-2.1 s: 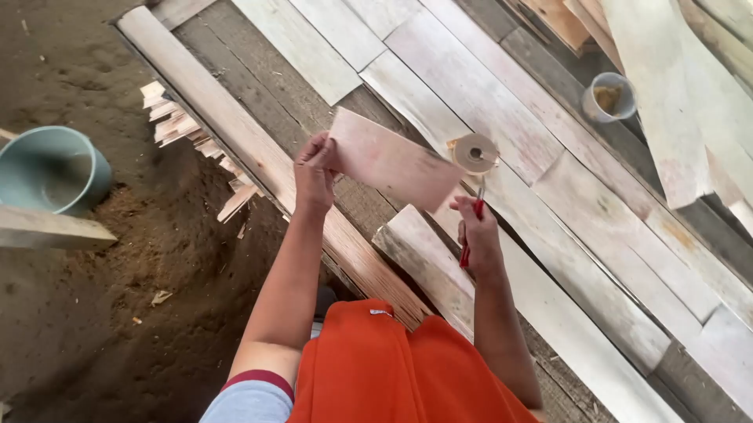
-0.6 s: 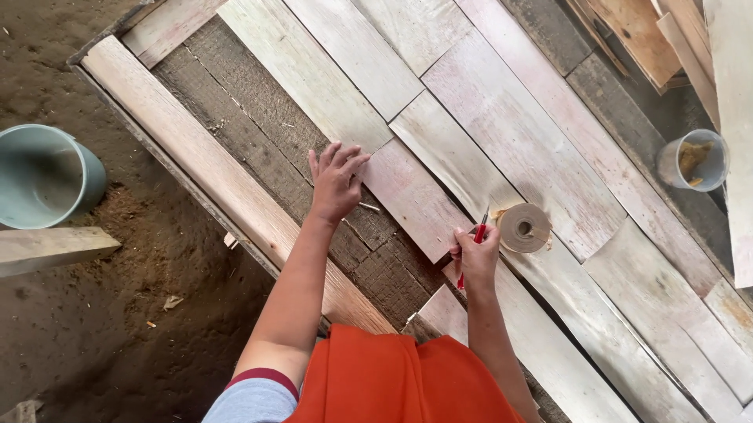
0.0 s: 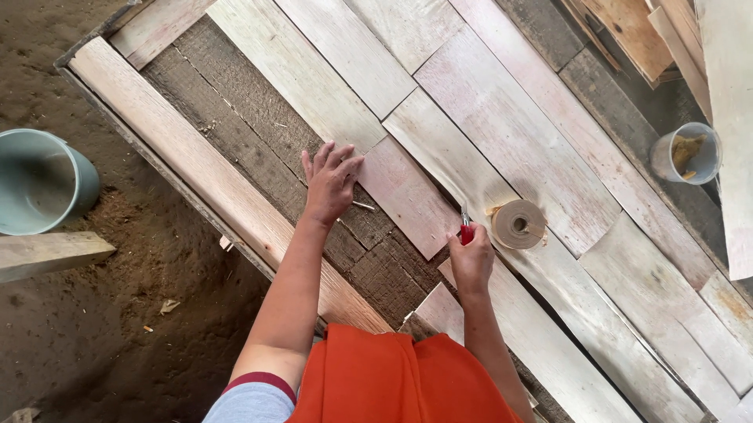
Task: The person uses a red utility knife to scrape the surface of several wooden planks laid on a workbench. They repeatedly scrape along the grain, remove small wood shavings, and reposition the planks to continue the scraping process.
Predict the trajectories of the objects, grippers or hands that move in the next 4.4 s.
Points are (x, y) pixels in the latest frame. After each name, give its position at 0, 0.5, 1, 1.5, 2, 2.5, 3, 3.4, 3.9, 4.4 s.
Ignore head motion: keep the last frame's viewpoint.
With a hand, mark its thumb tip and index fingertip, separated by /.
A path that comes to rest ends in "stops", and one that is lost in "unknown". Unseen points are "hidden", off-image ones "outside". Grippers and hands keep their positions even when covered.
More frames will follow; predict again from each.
red utility knife: (467, 235) (440, 244) (439, 243) (456, 233) (466, 198) (463, 199) (467, 199) (425, 208) (416, 206) (414, 207)
left hand: (357, 179)/(363, 160) (357, 179)/(364, 159) (357, 179)/(365, 160) (361, 172)/(375, 156) (424, 164)/(427, 151) (423, 159)/(427, 149) (410, 159)/(424, 144) (368, 156)/(370, 136) (365, 157)/(372, 140) (362, 159)/(371, 140)
right hand: (450, 236)/(466, 227) (419, 249)/(444, 219) (418, 249)/(443, 218) (447, 235)/(458, 217) (453, 197)/(469, 179) (451, 198)/(467, 179) (456, 198)/(471, 181) (416, 209)/(423, 207) (404, 201)/(408, 199) (405, 204)/(408, 200)

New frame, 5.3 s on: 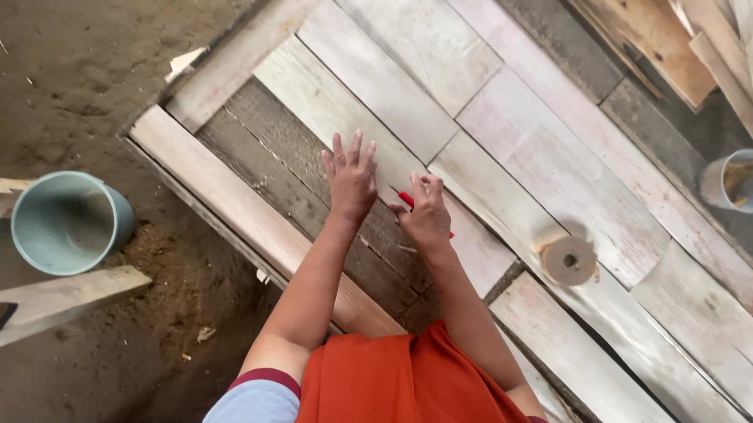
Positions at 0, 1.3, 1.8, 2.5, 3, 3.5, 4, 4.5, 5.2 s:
red utility knife: (414, 204) (409, 187) (430, 144) (430, 155) (416, 202) (413, 200) (416, 202) (436, 236) (446, 239)
left hand: (373, 165)/(375, 143) (379, 124)/(369, 100) (405, 88)/(400, 64) (361, 104)/(359, 80) (368, 130)/(351, 104) (366, 128)/(350, 102) (388, 147)/(383, 132) (418, 188)/(423, 167) (415, 196)/(422, 182)
right hand: (389, 205)/(413, 174) (382, 196)/(411, 153) (407, 143)/(435, 116) (412, 155)/(433, 129) (395, 203)/(413, 172) (390, 208)/(412, 172) (395, 207)/(415, 169) (410, 239)/(433, 203) (424, 239)/(445, 225)

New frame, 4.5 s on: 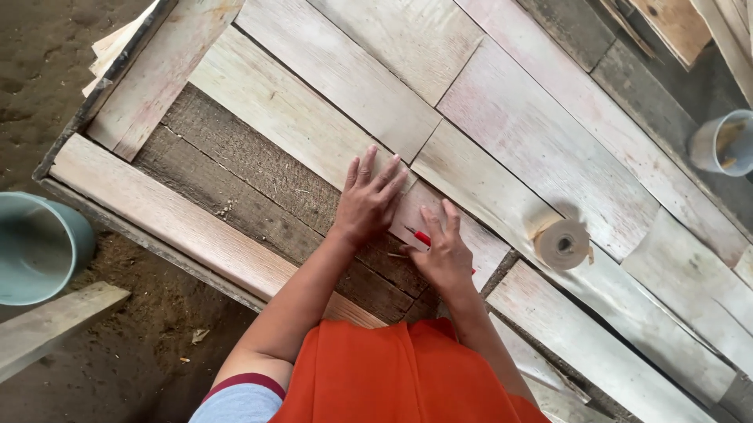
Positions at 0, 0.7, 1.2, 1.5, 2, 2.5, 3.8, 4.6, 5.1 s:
red utility knife: (431, 243) (440, 243) (444, 238) (445, 242) (448, 240) (449, 243) (472, 228) (455, 253) (454, 253)
left hand: (405, 193)/(408, 169) (402, 201)/(409, 184) (402, 201)/(410, 184) (400, 200)/(410, 182) (399, 199)/(410, 183) (401, 205)/(410, 182) (404, 207)/(418, 174) stops
right hand: (403, 249)/(423, 208) (418, 246)/(437, 227) (416, 251)/(441, 219) (415, 251)/(444, 220) (421, 255)/(445, 220) (419, 254)/(446, 221) (462, 226)/(472, 203) (438, 264)/(453, 231) (434, 263)/(454, 226)

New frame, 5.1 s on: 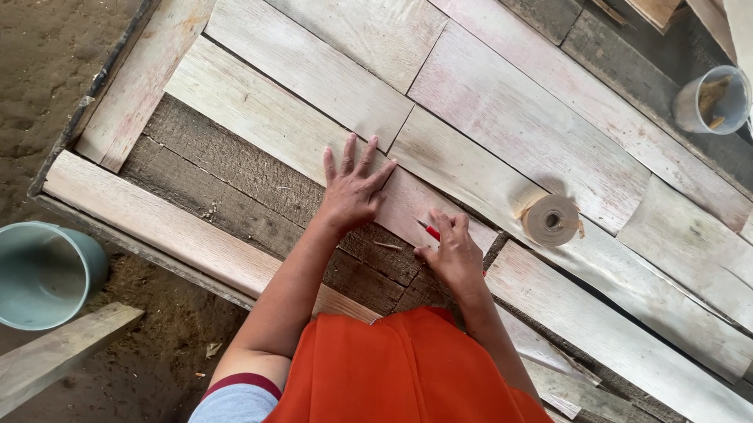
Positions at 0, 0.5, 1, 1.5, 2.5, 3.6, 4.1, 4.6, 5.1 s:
red utility knife: (438, 237) (456, 243) (475, 257) (483, 259) (495, 250) (480, 237) (485, 236) (462, 251) (465, 248)
left hand: (385, 196)/(396, 162) (382, 196)/(401, 162) (455, 214)/(477, 194) stops
right hand: (418, 249)/(435, 211) (442, 248)/(455, 239) (457, 265)/(477, 246) (464, 258)/(486, 244) (477, 246)/(495, 242) (462, 237)/(484, 216) (471, 235)/(489, 216) (441, 265)/(460, 232) (444, 262)/(464, 227)

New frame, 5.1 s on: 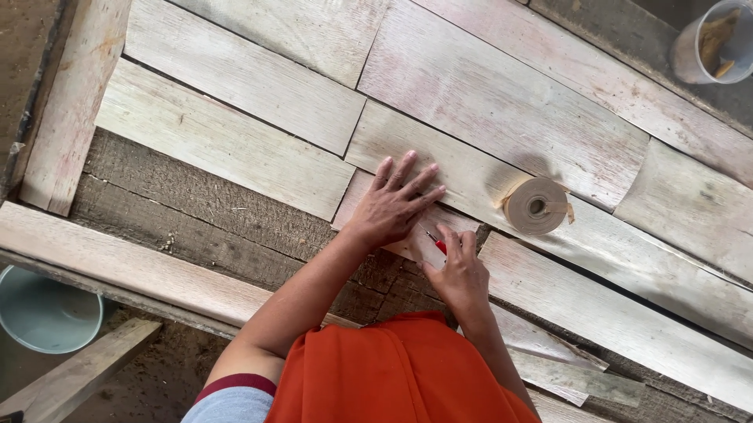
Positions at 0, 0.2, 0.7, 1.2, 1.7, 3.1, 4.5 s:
red utility knife: (444, 248) (442, 248) (438, 245) (388, 236) (389, 234) (541, 305) (539, 291)
long white wooden plank: (637, 327) (637, 327) (637, 327) (637, 327) (637, 327) (692, 375) (682, 344)
left hand: (427, 211)/(444, 190) (426, 213)/(443, 192) (343, 189)/(374, 164) (339, 195)/(358, 168) (345, 192)/(358, 168) (453, 282)/(467, 238) (479, 250)/(484, 217)
right hand: (423, 265)/(440, 226) (423, 266)/(439, 227) (413, 255)/(433, 223) (363, 246)/(372, 207) (366, 243)/(373, 207) (515, 315)/(534, 284) (525, 309)/(525, 268)

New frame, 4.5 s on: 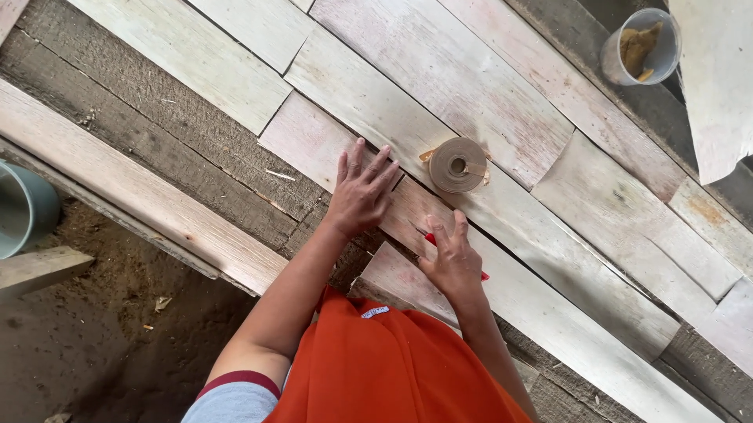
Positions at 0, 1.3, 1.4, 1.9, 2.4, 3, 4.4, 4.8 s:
red utility knife: (439, 244) (446, 259) (446, 256) (441, 253) (446, 254) (445, 255) (446, 255) (464, 271)
long white wooden plank: (555, 313) (555, 319) (555, 320) (556, 317) (557, 319) (564, 319) (569, 327) (582, 337)
left hand: (390, 194)/(400, 162) (395, 198)/(406, 170) (394, 197)/(406, 170) (395, 197)/(407, 169) (394, 197)/(408, 172) (397, 199)/(408, 173) (395, 198)/(405, 166) (428, 246)/(445, 211)
right hand: (424, 261)/(430, 220) (427, 268)/(442, 256) (425, 267)/(444, 247) (425, 262)/(437, 229) (430, 264)/(445, 238) (423, 263)/(442, 227) (426, 261)/(442, 228) (455, 269)/(462, 264)

